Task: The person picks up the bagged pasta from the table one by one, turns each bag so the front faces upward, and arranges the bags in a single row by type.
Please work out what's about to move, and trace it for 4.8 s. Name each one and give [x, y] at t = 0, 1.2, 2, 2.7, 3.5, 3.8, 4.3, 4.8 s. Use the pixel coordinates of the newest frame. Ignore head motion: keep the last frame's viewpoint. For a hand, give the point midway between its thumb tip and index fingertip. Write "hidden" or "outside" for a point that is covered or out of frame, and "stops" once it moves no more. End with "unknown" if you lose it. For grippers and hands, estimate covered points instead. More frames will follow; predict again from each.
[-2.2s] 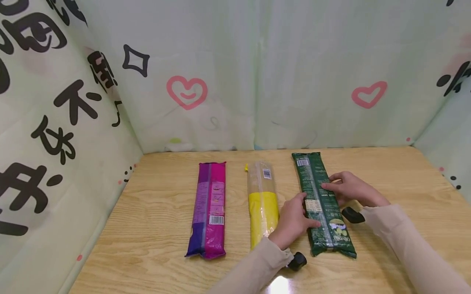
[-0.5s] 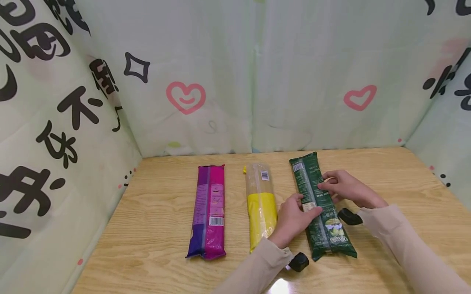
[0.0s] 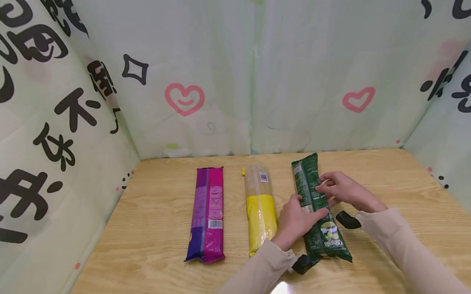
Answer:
green and red spaghetti bag: [316, 203] [319, 197] [326, 192] [330, 189] [323, 190] [320, 194] [321, 191] [326, 191]
left hand: [317, 200] [319, 197] [324, 194] [328, 193] [327, 196] stops
right hand: [320, 184] [328, 174] [333, 169] [336, 165] [329, 167] [326, 172] [329, 171] [332, 169]

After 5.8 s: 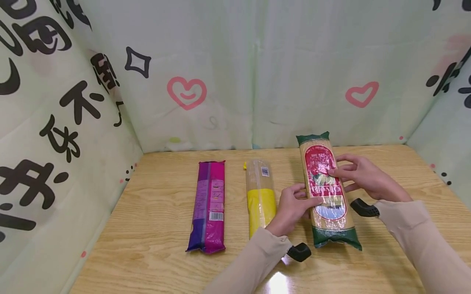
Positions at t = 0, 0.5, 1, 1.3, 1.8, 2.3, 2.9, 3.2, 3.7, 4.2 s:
green and red spaghetti bag: [325, 186] [325, 189] [327, 193] [326, 194] [330, 196] stops
left hand: [322, 190] [323, 192] [325, 196] [326, 197] [322, 196] [316, 194] [296, 186] [284, 180] [262, 179] [254, 184]
right hand: [334, 165] [333, 168] [333, 171] [333, 172] [335, 176] [332, 174] [312, 171] [302, 171] [293, 173] [283, 177]

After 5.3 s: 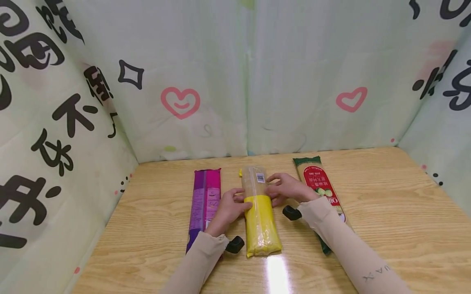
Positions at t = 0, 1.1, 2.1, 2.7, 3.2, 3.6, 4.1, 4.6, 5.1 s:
yellow and clear spaghetti bag: [258, 208] [261, 207] [260, 205] [259, 204] [257, 200] [256, 199] [258, 199] [258, 197] [259, 193]
left hand: [254, 196] [256, 195] [261, 191] [262, 190] [257, 189] [256, 188] [257, 187] [257, 186] [264, 189]
right hand: [271, 185] [270, 182] [268, 179] [266, 178] [268, 174] [265, 175] [265, 175] [267, 172] [269, 169]

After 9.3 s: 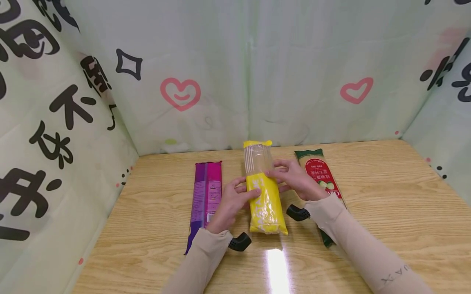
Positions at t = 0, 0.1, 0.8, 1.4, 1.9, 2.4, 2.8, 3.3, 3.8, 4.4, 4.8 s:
yellow and clear spaghetti bag: [263, 185] [264, 187] [267, 193] stops
left hand: [261, 183] [261, 184] [265, 189] [264, 191] [247, 187] [227, 185] [212, 183] [200, 186] [198, 192] [203, 192] [204, 194]
right hand: [274, 168] [274, 169] [278, 176] [280, 177] [273, 173] [253, 175] [242, 177] [229, 180] [226, 187] [225, 187] [222, 191]

